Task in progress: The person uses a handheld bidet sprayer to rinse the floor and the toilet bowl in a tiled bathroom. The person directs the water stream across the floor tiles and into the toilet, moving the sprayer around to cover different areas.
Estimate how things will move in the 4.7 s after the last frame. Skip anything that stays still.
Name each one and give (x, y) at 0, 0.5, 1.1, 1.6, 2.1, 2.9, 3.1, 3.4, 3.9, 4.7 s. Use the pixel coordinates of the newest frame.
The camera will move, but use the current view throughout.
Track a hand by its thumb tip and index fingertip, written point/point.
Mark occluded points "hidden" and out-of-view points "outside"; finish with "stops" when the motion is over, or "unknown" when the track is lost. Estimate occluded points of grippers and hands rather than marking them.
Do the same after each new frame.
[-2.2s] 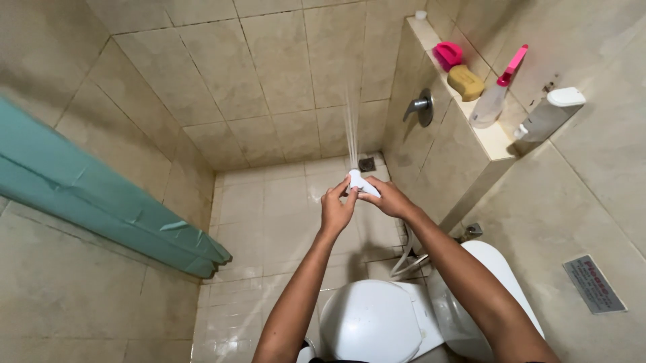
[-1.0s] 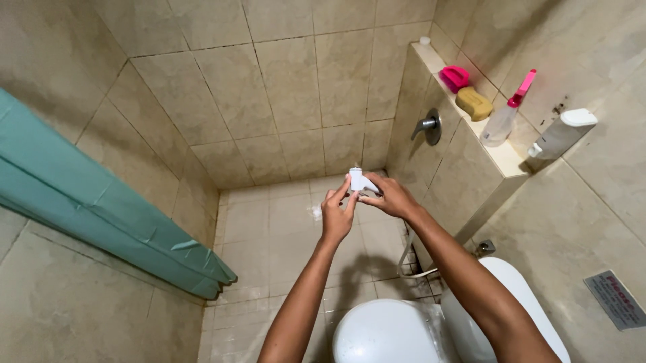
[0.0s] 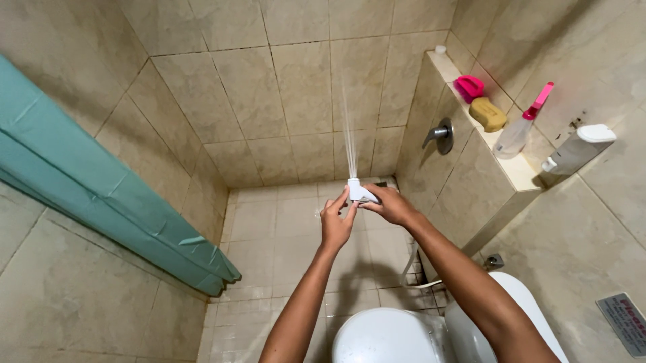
white handheld bidet sprayer: (361, 193) (361, 202) (365, 216) (363, 224) (357, 223) (338, 212) (337, 208) (336, 201) (340, 205) (350, 211)
left hand: (357, 204)/(347, 185) (356, 212)/(346, 195) (360, 221)/(352, 207) (357, 226)/(349, 216) (350, 225)/(344, 215) (334, 222)/(325, 203) (334, 218)/(324, 199) (336, 212)/(326, 194) (338, 215)/(329, 197) (349, 220)/(339, 203)
right hand: (360, 207)/(361, 191) (359, 215)/(359, 204) (362, 227)/(364, 221) (359, 233)/(363, 236) (353, 234)/(355, 232) (338, 229)/(333, 210) (338, 224)/(333, 201) (339, 218)/(335, 193) (343, 219)/(338, 196) (347, 227)/(352, 212)

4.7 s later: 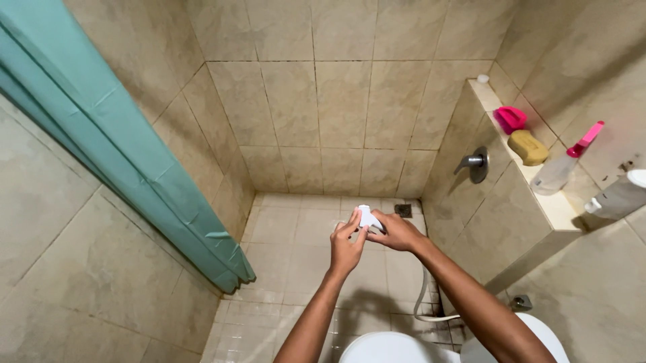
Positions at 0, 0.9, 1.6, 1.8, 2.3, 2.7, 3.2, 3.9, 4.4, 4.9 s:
white handheld bidet sprayer: (369, 220) (372, 227) (362, 239) (360, 243) (348, 267) (343, 288) (360, 280) (379, 269) (381, 271) (383, 275)
left hand: (367, 229)/(360, 210) (371, 237)/(362, 219) (360, 249)/(351, 232) (358, 254)/(349, 236) (344, 278)/(336, 258) (339, 300)/(330, 279) (357, 290)/(346, 271) (379, 276)/(364, 259) (378, 275)/(364, 261) (381, 281)/(364, 263)
right hand: (365, 235)/(372, 221) (371, 244)/(375, 227) (362, 257)/(362, 235) (361, 261)/(360, 239) (349, 284)/(350, 261) (344, 307)/(344, 282) (358, 301)/(352, 274) (379, 282)/(370, 269) (378, 283)/(370, 276) (384, 293)/(375, 269)

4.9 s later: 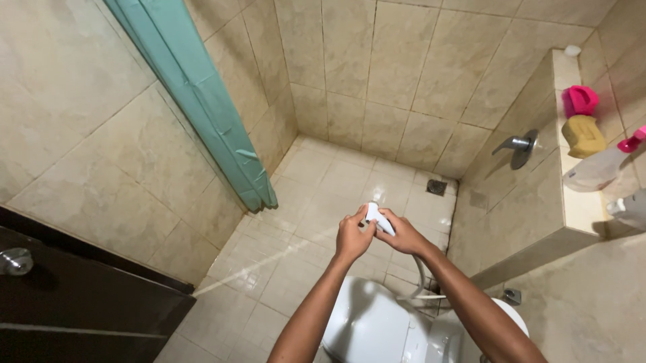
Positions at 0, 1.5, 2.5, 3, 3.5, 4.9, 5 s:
white handheld bidet sprayer: (380, 218) (391, 195) (437, 199) (428, 201) (402, 201) (353, 203) (351, 201)
left hand: (376, 222)/(366, 203) (386, 203)/(379, 179) (430, 204)/(428, 182) (421, 205)/(418, 183) (396, 205)/(389, 184) (350, 209)/(339, 192) (347, 206)/(336, 190)
right hand: (375, 232)/(374, 211) (388, 213)/(390, 194) (427, 213)/(435, 199) (419, 215)/(425, 197) (397, 217)/(400, 199) (352, 222)/(352, 205) (349, 219)/(349, 204)

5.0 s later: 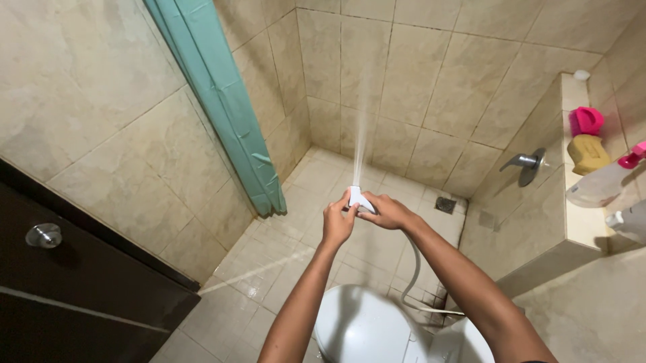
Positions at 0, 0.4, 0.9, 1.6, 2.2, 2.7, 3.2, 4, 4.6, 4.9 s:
white handheld bidet sprayer: (361, 200) (358, 197) (359, 201) (359, 201) (360, 198) (358, 194) (358, 194) (342, 199) (338, 206) (339, 212)
left hand: (357, 204)/(349, 188) (355, 200)/(347, 184) (355, 201)/(347, 189) (356, 198)/(351, 194) (356, 197)/(349, 187) (355, 197)/(346, 184) (354, 200)/(345, 184) (339, 206)/(329, 190) (334, 211)/(325, 198) (334, 217)/(327, 204)
right hand: (358, 216)/(360, 202) (354, 213)/(355, 200) (354, 212)/(353, 209) (356, 208)/(357, 214) (356, 208)/(357, 210) (356, 210)/(355, 198) (360, 208)/(357, 189) (345, 214)/(342, 196) (337, 222)/(337, 209) (337, 227)/(335, 217)

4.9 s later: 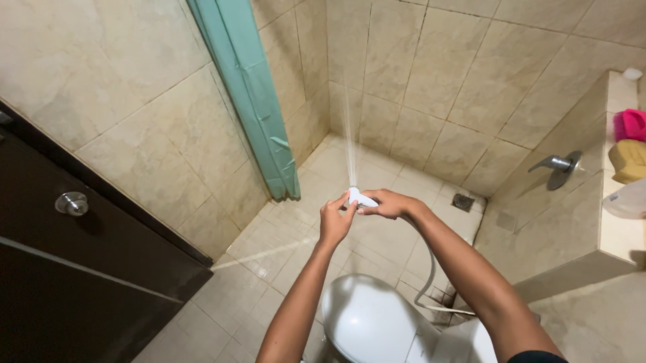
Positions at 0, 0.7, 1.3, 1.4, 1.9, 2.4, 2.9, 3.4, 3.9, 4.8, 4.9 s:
white handheld bidet sprayer: (361, 199) (369, 212) (385, 221) (386, 221) (388, 222) (396, 213) (398, 207) (424, 208) (458, 215) (447, 213) (439, 210)
left hand: (356, 203)/(349, 190) (358, 226)/(371, 201) (370, 227)/(377, 212) (370, 225)/(378, 211) (381, 224)/(389, 210) (382, 213)/(387, 210) (388, 209)/(392, 205) (418, 208)/(425, 202) (450, 214)/(460, 208) (434, 212)/(447, 207) (426, 209)/(438, 204)
right hand: (359, 213)/(356, 203) (368, 229)/(369, 215) (385, 234)/(386, 224) (384, 234)/(385, 223) (388, 231)/(388, 222) (397, 222)/(399, 216) (400, 217)/(400, 210) (424, 219)/(428, 210) (459, 227)/(466, 214) (448, 223)/(453, 210) (441, 221)/(444, 207)

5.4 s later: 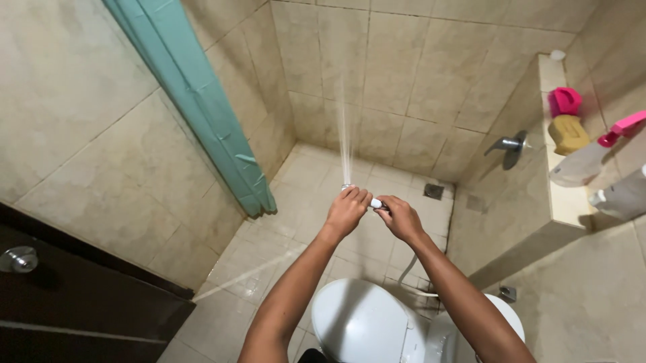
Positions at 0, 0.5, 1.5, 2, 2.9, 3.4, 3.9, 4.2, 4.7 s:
white handheld bidet sprayer: (370, 201) (355, 201) (352, 212) (351, 213) (351, 221) (351, 222) (354, 220) (356, 216) (360, 203)
left hand: (361, 204)/(366, 199) (351, 210)/(351, 201) (349, 221)/(348, 212) (346, 227)/(348, 214) (349, 230)/(347, 222) (351, 232)/(348, 223) (351, 232)/(351, 221) (351, 230)/(355, 217) (355, 217)/(358, 203)
right hand: (376, 210)/(378, 198) (362, 210)/(361, 199) (358, 220)/(355, 209) (357, 221)/(354, 211) (357, 228)/(354, 220) (356, 230)/(354, 221) (360, 228)/(358, 218) (363, 225)/(360, 214) (368, 212)/(364, 201)

